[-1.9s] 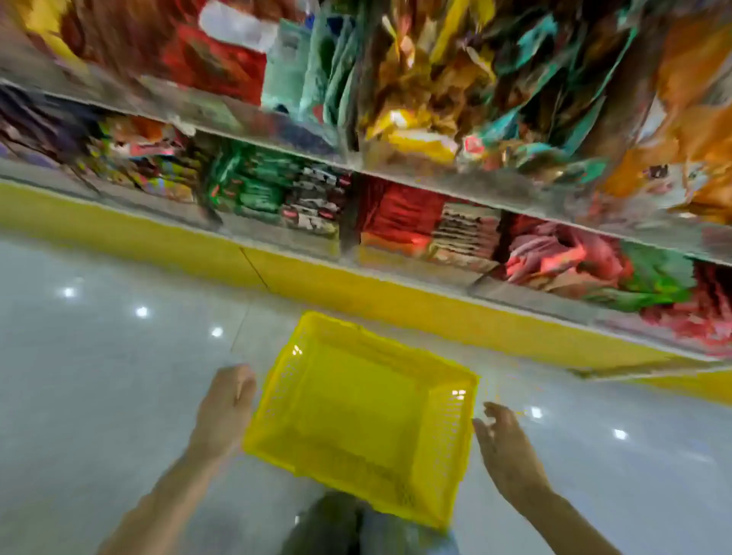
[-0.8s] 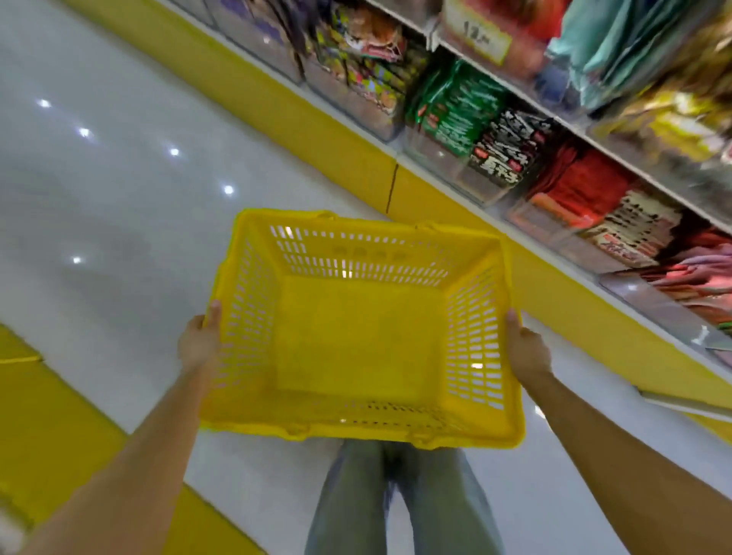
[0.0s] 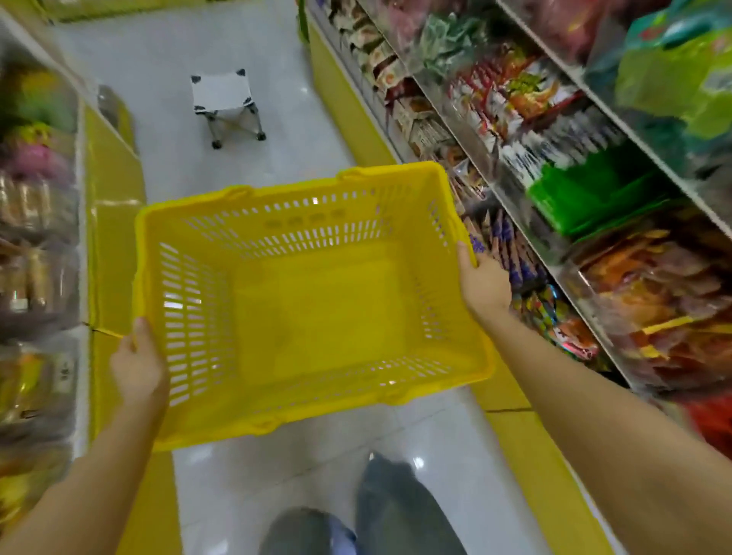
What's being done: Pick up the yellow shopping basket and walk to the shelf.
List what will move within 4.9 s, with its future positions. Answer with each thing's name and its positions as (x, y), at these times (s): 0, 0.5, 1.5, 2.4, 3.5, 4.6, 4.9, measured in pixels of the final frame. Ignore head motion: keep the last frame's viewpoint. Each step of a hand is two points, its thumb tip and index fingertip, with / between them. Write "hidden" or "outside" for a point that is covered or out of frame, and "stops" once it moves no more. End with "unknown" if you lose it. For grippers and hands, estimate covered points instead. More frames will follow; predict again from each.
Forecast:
yellow plastic shopping basket: (318, 307) (249, 180) (220, 33) outside outside (284, 80) (289, 91)
left hand: (134, 317)/(144, 334) (85, 175)/(106, 197) (107, 2)/(117, 33) outside outside (258, 19)/(257, 28) (263, 33)/(261, 40)
right hand: (462, 240)/(465, 261) (346, 104)/(357, 139) outside outside outside (301, 63)/(297, 74) (303, 76)/(298, 87)

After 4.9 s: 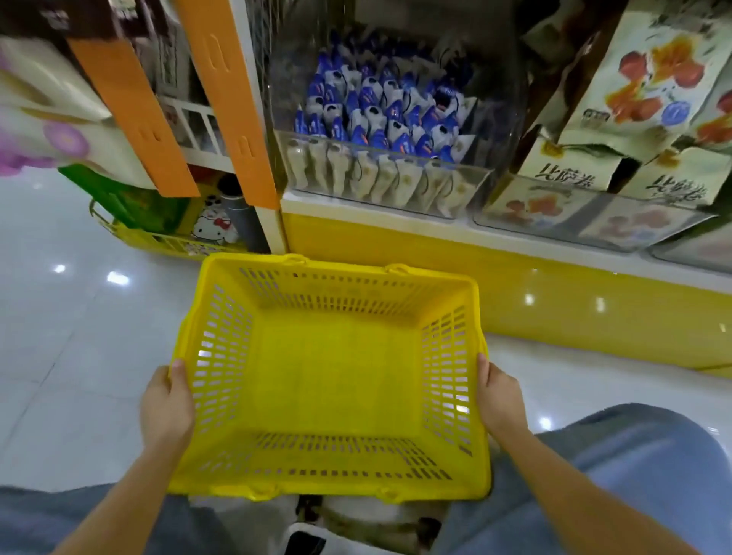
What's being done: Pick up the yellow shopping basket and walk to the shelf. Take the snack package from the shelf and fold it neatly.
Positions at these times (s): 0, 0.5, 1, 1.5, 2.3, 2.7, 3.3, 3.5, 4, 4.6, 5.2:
yellow plastic shopping basket: (334, 378) (333, 390) (331, 358) stops
blue and white Oreo packet: hidden hidden hidden hidden (308, 271) (307, 281) (316, 245) (303, 257) (315, 295) (331, 282) (311, 258)
left hand: (174, 362)/(185, 384) (194, 364)/(177, 371) (279, 183)/(280, 152) (305, 166)/(314, 124) (307, 262)/(298, 245) (302, 238)/(298, 258) (279, 231)/(287, 231) (284, 233)/(289, 244) (313, 247)/(313, 259) (328, 263)/(320, 230) (308, 247)/(312, 237)
right hand: (482, 354)/(478, 383) (461, 366)/(478, 373) (394, 175)/(393, 151) (300, 104)/(306, 116) (320, 233)/(311, 239) (304, 248)/(306, 252) (332, 253)/(331, 243) (317, 278)/(325, 228) (315, 260)/(322, 259) (325, 242)/(319, 246) (312, 256)/(309, 238)

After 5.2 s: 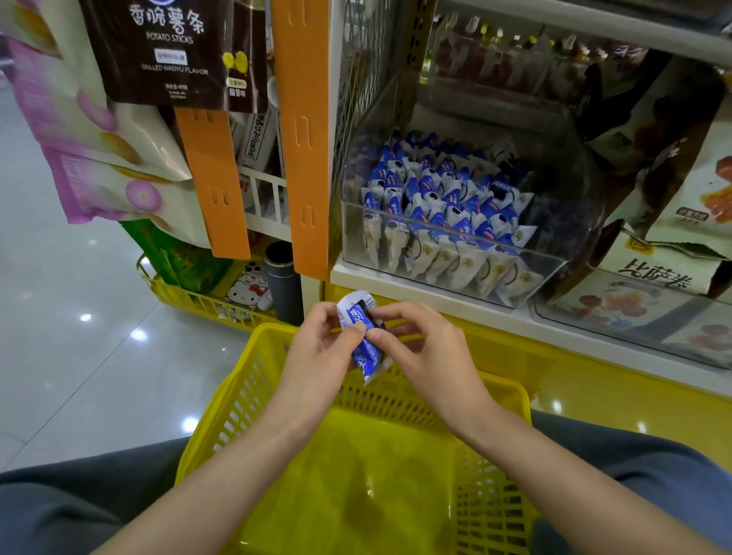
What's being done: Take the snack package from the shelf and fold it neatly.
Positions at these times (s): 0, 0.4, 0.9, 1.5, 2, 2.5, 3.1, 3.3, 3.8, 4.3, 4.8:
blue and white Oreo packet: (364, 334) (368, 340) (355, 343) (372, 348) (377, 343) (374, 326) (341, 267) (336, 262) (324, 252) (332, 246) (348, 272)
blue and white Oreo packet: (396, 232) (396, 232) (396, 232) (396, 232) (396, 232) (396, 232) (396, 232) (391, 220) (379, 185) (359, 261) (318, 315)
left hand: (361, 321)/(367, 310) (367, 328)/(365, 302) (347, 332)/(331, 290) (365, 323)/(366, 322) (353, 320)/(371, 338) (361, 311)/(373, 310) (330, 262)/(337, 251) (326, 253)/(329, 242) (309, 248)/(315, 242) (299, 243)/(329, 238) (325, 268)/(342, 262)
right hand: (365, 331)/(364, 312) (382, 321)/(372, 315) (375, 336)/(370, 322) (379, 321)/(389, 302) (364, 356)/(375, 298) (366, 344)/(369, 318) (395, 185)/(390, 170) (374, 181)/(375, 184) (387, 162)/(383, 161) (381, 220)/(376, 219) (349, 249)/(354, 259)

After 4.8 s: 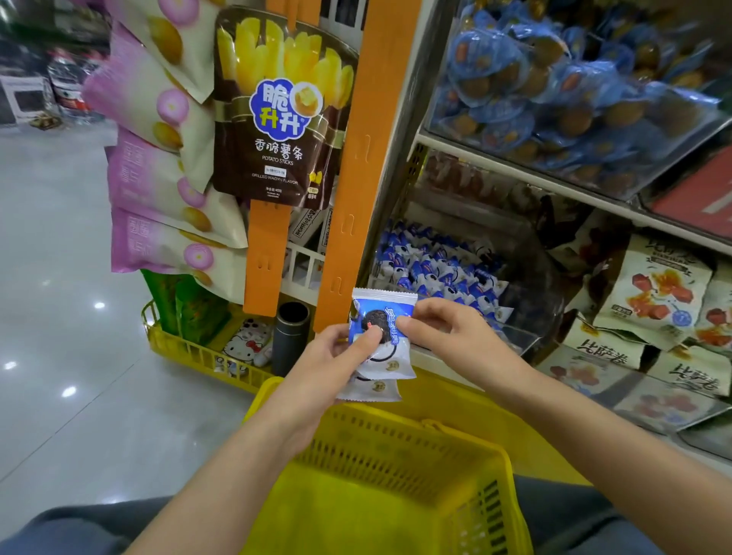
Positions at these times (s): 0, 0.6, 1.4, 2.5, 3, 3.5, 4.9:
blue and white Oreo packet: (383, 333) (393, 265) hidden (385, 295) stops
blue and white Oreo packet: (372, 364) (337, 319) (355, 329) (402, 364) (403, 409) (412, 355) (407, 371)
left hand: (384, 328)/(380, 325) (326, 298)/(324, 291) (343, 306)/(344, 300) (397, 375)/(388, 355) (398, 371)/(405, 379) (377, 350)/(391, 374) (393, 376)/(402, 348)
right hand: (394, 316)/(395, 324) (394, 256)/(408, 242) (375, 265)/(368, 269) (428, 354)/(433, 350) (401, 373)/(407, 375) (425, 351)/(424, 352) (401, 374)/(399, 365)

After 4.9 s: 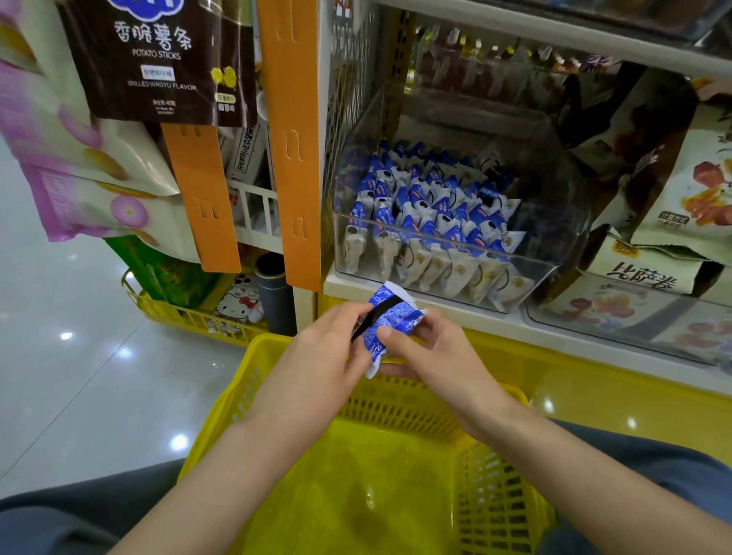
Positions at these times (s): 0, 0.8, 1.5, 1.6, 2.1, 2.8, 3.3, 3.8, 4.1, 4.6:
blue and white Oreo packet: (385, 325) (378, 337) (385, 329) (381, 333) (333, 283) (309, 255) (347, 254) (366, 283) (379, 224) (391, 218)
blue and white Oreo packet: (412, 249) (412, 249) (412, 249) (412, 249) (404, 222) (397, 193) (428, 236) (375, 309) (331, 279) (291, 256)
left hand: (368, 333)/(378, 299) (364, 318)/(364, 306) (415, 348)/(407, 318) (398, 346)/(399, 317) (345, 289)/(336, 267) (317, 256)/(311, 237) (340, 273)/(351, 246) (366, 291)/(378, 277) (335, 263)/(337, 256) (283, 241)/(280, 231)
right hand: (378, 330)/(378, 318) (365, 347)/(384, 331) (380, 305)/(385, 300) (390, 292)/(391, 309) (387, 181)/(387, 182) (407, 161)/(409, 158) (441, 182)/(441, 174) (396, 226)/(364, 245) (392, 201)/(391, 219) (390, 203)/(403, 206)

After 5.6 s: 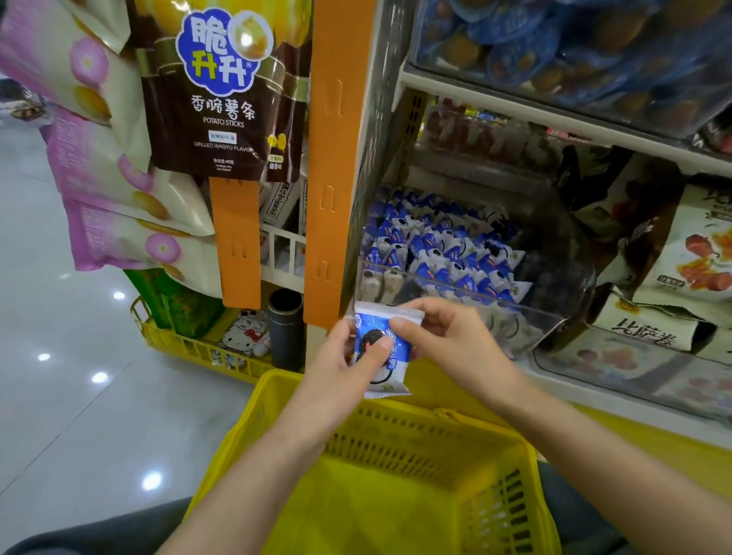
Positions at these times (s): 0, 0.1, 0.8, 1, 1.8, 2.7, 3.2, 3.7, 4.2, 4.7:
blue and white Oreo packet: (383, 349) (388, 370) (402, 347) (403, 345) (401, 420) (401, 348) (408, 357) (407, 368) (399, 376) (373, 361)
left hand: (389, 335)/(391, 324) (397, 345)/(400, 337) (407, 362)/(395, 348) (374, 339)/(377, 335) (395, 365)/(402, 380) (388, 342)/(400, 325) (402, 369)/(405, 343) (387, 365)/(389, 344) (386, 358)/(385, 360) (387, 348)/(390, 323)
right hand: (390, 321)/(385, 323) (391, 341)/(390, 343) (433, 327)/(431, 336) (425, 352)/(427, 342) (395, 373)/(400, 374) (413, 345)/(395, 343) (408, 355)/(403, 341) (391, 373)/(403, 358) (381, 388)/(398, 364) (411, 351)/(401, 324)

